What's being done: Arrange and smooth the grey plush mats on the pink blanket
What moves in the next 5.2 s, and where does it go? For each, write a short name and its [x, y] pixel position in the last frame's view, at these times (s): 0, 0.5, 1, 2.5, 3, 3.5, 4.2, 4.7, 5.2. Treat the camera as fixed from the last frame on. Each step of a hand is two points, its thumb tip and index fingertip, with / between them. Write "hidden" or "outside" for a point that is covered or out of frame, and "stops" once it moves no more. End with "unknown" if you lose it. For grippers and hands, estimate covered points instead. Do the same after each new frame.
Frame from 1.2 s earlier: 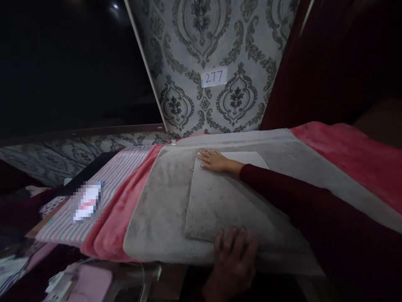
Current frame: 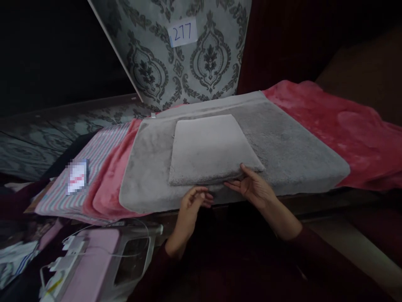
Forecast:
small grey plush mat: [212, 148] [210, 148] [209, 149] [259, 171] [233, 139] [206, 165] [203, 158] stops
left hand: [206, 192]/[208, 190] [188, 177]/[190, 176] [185, 168]/[184, 162] [197, 171]/[213, 172] [135, 129]/[155, 120] [164, 163]/[171, 164] [163, 155]/[162, 151] [199, 150]/[194, 137] [183, 152]/[177, 140]
right hand: [236, 166]/[238, 164] [231, 168]/[236, 164] [230, 163]/[229, 161] unknown

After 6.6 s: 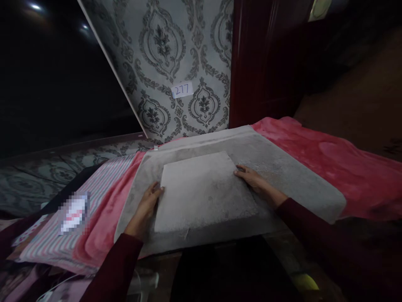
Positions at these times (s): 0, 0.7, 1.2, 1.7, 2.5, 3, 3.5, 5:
small grey plush mat: [202, 190] [207, 193] [204, 192] [202, 172] [209, 180] stops
left hand: [166, 188]/[160, 181] [172, 192]/[171, 191] [171, 188]/[172, 187] [167, 155]/[166, 153] [183, 161]/[181, 154] [178, 168]/[173, 165] [211, 158]/[210, 150] [205, 175]/[205, 164]
right hand: [233, 173]/[231, 167] [235, 175]/[233, 175] [232, 170]/[231, 172] [236, 154]/[236, 153] [228, 188]/[225, 182] [229, 188]/[226, 181] [223, 174]/[227, 156] [211, 205]/[210, 186]

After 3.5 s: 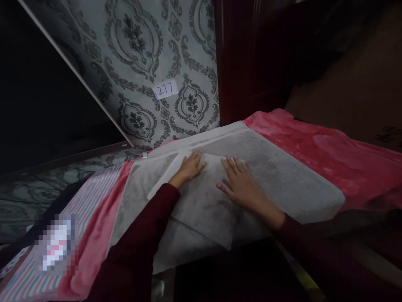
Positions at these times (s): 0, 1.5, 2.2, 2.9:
left hand: [204, 164]/[203, 155] [199, 184]/[198, 171] [163, 224]/[163, 219] [186, 212]/[184, 205]
right hand: [218, 184]/[221, 162] [208, 217]/[205, 195] [243, 174]/[244, 169] [227, 187]/[226, 182]

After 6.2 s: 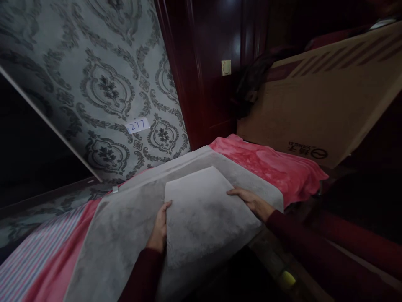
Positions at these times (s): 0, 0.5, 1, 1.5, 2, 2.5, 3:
small grey plush mat: [204, 211] [216, 210] outside outside outside outside outside
left hand: [175, 200]/[181, 197] [185, 188]/[190, 183] [389, 122]/[387, 124] outside outside outside outside
right hand: [228, 195]/[220, 187] [254, 189]/[243, 174] unknown

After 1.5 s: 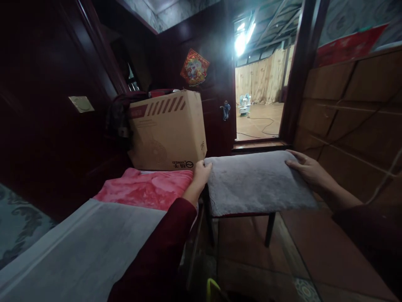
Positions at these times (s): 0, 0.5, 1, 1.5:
small grey plush mat: [254, 180] [252, 176] [249, 173] [249, 173]
left hand: [212, 165]/[210, 166] [211, 161]/[207, 161] [235, 180]/[230, 162] [221, 182]/[221, 160]
right hand: [282, 159]/[281, 151] [283, 158]/[283, 148] [259, 175]/[255, 154] [265, 177]/[259, 153]

